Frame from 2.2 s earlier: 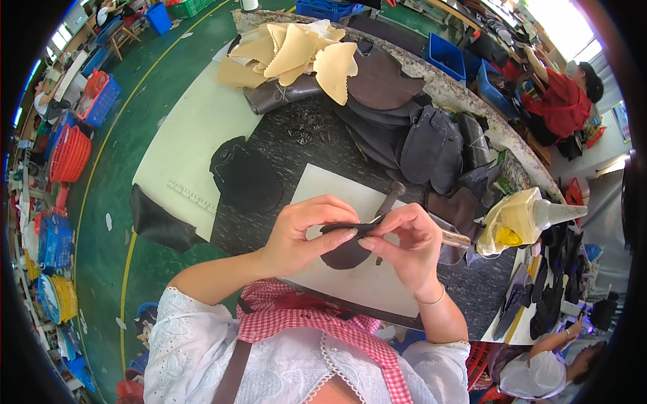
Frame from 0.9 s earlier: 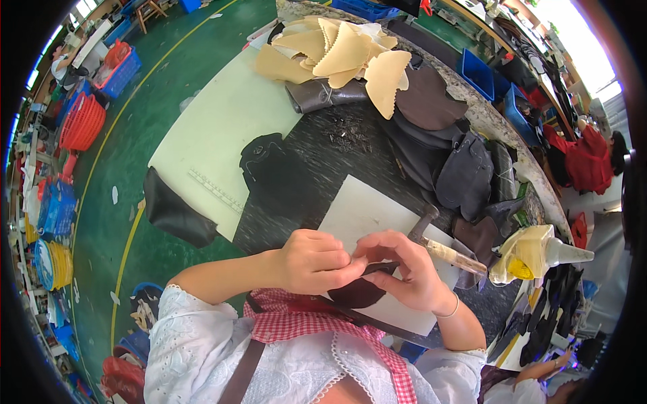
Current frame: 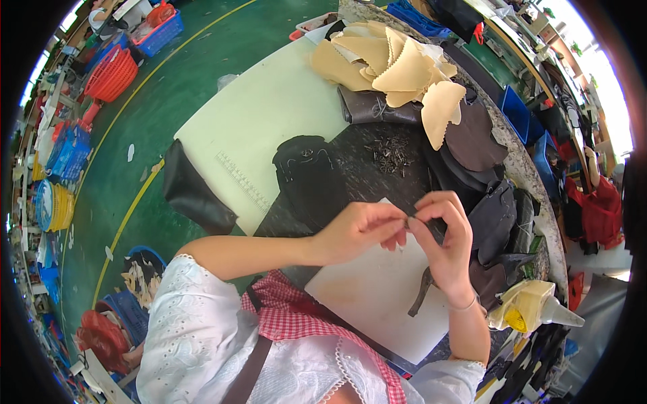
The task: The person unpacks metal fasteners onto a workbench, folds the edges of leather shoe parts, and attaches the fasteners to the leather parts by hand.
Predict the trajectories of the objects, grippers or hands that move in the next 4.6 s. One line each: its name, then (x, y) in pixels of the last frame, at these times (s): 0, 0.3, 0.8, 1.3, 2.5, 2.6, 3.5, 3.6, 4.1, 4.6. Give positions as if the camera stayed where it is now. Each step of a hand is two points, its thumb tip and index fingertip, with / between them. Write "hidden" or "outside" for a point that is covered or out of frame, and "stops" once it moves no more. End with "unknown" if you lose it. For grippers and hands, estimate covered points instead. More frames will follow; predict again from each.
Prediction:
black leather shoe piece: (493, 218) (493, 218) (493, 218) (493, 218) (467, 298) (466, 299) (403, 322) (385, 299) (343, 191) (346, 201)
small metal fastener: (408, 221) (430, 244) (466, 289) (498, 277) (470, 293) hidden hidden hidden hidden hidden
small metal fastener: hidden hidden hidden hidden hidden hidden hidden hidden (405, 172) (431, 252)
left hand: (399, 225)/(406, 229) (422, 254)/(424, 261) (461, 288)/(464, 290) (490, 190)/(505, 178) (463, 294)/(478, 283) (458, 292)/(474, 282) (395, 300)/(415, 297) (374, 276)/(389, 269) (351, 194)/(361, 184) (421, 255)/(430, 256)
right hand: (414, 223)/(423, 220) (429, 260)/(437, 252) (455, 293)/(473, 285) (498, 284)/(502, 277) (471, 296)/(494, 288) (475, 289)/(502, 280) (407, 308)/(428, 279) (393, 286)/(411, 259) (407, 176)/(414, 175) (439, 271)/(445, 262)

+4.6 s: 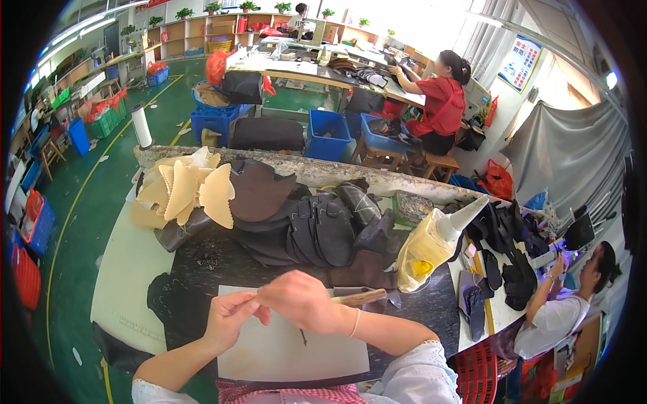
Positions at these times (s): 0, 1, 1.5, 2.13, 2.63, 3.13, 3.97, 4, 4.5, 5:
black leather shoe piece: (335, 229) (326, 233) (326, 285) (305, 299) (308, 310) (286, 351) (188, 307) (188, 308) (178, 300) (178, 300)
small metal fastener: (257, 296) (364, 282) (330, 280) (314, 297) hidden hidden hidden hidden hidden hidden
small metal fastener: hidden hidden hidden hidden hidden hidden hidden hidden (242, 252) (251, 290)
left hand: (257, 302)/(268, 298) (321, 216)/(321, 199) (317, 274)/(324, 264) (305, 294)/(309, 284) (298, 303)/(303, 288) (279, 341)/(279, 334) (198, 291)/(198, 282) (201, 288)/(201, 280) (221, 281)/(223, 278) (245, 291)/(257, 291)
right hand: (272, 303)/(264, 295) (369, 285)/(368, 276) (333, 282)/(342, 270) (320, 300)/(332, 286) (311, 309)/(313, 282) (287, 344)/(282, 323) (235, 248)/(236, 244) (235, 248)/(236, 244) (245, 254)/(246, 247) (266, 299)/(251, 296)

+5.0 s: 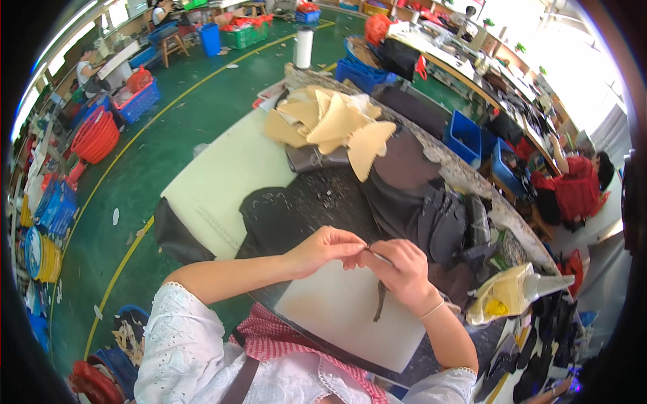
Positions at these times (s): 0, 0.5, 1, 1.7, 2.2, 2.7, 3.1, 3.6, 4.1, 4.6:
black leather shoe piece: (448, 226) (448, 226) (448, 226) (447, 247) (419, 281) (406, 293) (379, 275) (334, 290) (283, 227) (278, 220)
small metal fastener: (366, 247) (403, 270) (451, 267) (460, 273) (424, 282) hidden hidden hidden hidden hidden
small metal fastener: hidden hidden hidden hidden hidden hidden hidden hidden (354, 192) (379, 239)
left hand: (359, 245)/(368, 251) (399, 271)/(403, 275) (446, 268)/(448, 273) (437, 247)/(448, 230) (412, 283)/(428, 267) (397, 284)/(408, 274) (371, 276)/(380, 265) (317, 282)/(319, 273) (290, 218)/(296, 210) (372, 245)/(379, 242)
right hand: (373, 263)/(366, 253) (407, 280)/(412, 271) (450, 282)/(462, 269) (456, 280)/(465, 272) (426, 289)/(441, 282) (409, 291)/(430, 265) (380, 283)/(394, 261) (332, 285)/(335, 257) (358, 196)/(358, 189) (381, 243)/(381, 230)

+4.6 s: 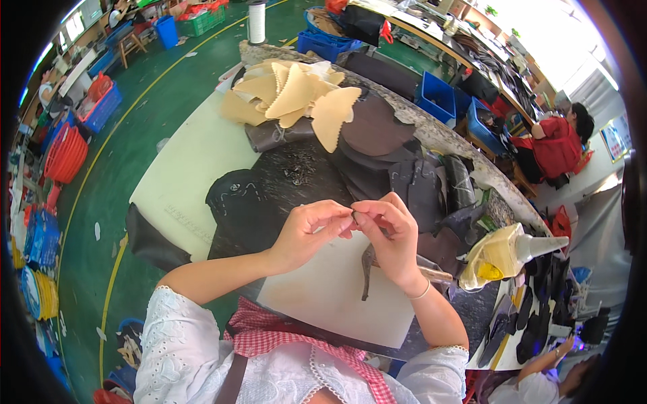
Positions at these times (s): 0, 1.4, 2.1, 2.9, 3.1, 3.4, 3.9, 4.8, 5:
black leather shoe piece: (422, 192) (427, 199) (389, 255) (348, 271) (339, 288) (317, 283) (248, 211) stops
small metal fastener: (354, 215) (450, 234) (408, 261) hidden hidden hidden hidden hidden hidden
small metal fastener: hidden hidden hidden hidden hidden hidden (297, 181) (350, 262) (369, 281)
left hand: (347, 223)/(355, 218) (428, 197)/(431, 173) (396, 253)/(406, 241) (344, 260)/(348, 252) (319, 277)/(325, 274) (292, 281)/(301, 277) (235, 192)/(232, 179) (343, 268)/(348, 267) (362, 281)/(370, 280)
right hand: (357, 220)/(355, 206) (450, 239)/(453, 229) (409, 266)/(426, 257) (354, 269)/(365, 250) (334, 281)/(338, 270) (312, 288)/(301, 259) (302, 194)/(298, 180) (357, 272)/(355, 263) (373, 290)/(377, 276)

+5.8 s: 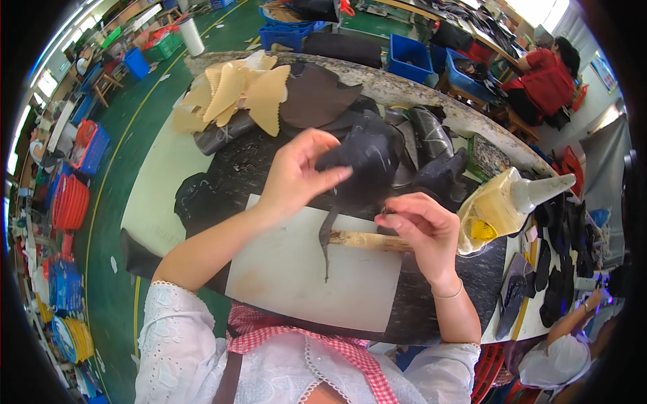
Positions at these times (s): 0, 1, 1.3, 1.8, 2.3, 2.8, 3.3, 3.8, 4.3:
black leather shoe piece: (363, 164) (305, 241) (307, 239) (306, 249) (295, 271) (247, 260) (210, 211) stops
small metal fastener: (384, 212) (309, 243) (312, 242) hidden hidden hidden hidden hidden hidden
small metal fastener: hidden hidden hidden hidden hidden hidden (263, 180) (296, 238) (371, 228)
left hand: (343, 176)/(332, 153) (289, 243)/(297, 223) (292, 243)/(302, 224) (292, 256)/(296, 238) (285, 260)/(283, 249) (228, 238)/(221, 225) (230, 215)/(233, 203) (289, 242)/(305, 245) (367, 235)/(381, 227)
right hand: (384, 224)/(385, 205) (313, 250)/(320, 239) (317, 251)/(326, 245) (315, 239)/(324, 222) (298, 264)/(300, 246) (256, 230)/(250, 210) (267, 186)/(268, 179) (307, 244)/(300, 234) (372, 246)/(378, 232)

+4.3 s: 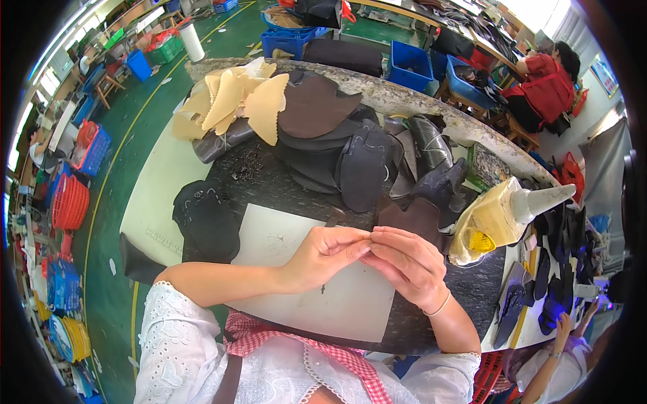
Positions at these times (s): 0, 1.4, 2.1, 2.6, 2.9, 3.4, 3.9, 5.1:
black leather shoe piece: (365, 170) (332, 250) (317, 267) (216, 228) (209, 224) stops
black leather shoe piece: hidden (365, 160) (365, 160) (365, 160) (365, 160) (365, 160) (365, 160) (363, 147)
small metal fastener: (370, 240) (347, 244) hidden hidden hidden hidden hidden hidden
small metal fastener: hidden hidden hidden hidden (266, 166) (290, 209) (345, 230) (416, 216)
left hand: (365, 247)/(380, 239) (329, 243)/(339, 229) (290, 272)/(293, 263) (208, 220)/(204, 205) (204, 211)/(202, 198) (277, 220)/(285, 206) (334, 237)/(348, 229) (353, 126)/(351, 117)
right hand: (371, 258)/(377, 245) (348, 251)/(373, 233) (304, 272)/(304, 245) (257, 194)/(252, 176) (280, 176)/(273, 167) (299, 215)/(291, 197) (355, 239)/(348, 224) (416, 226)/(420, 214)

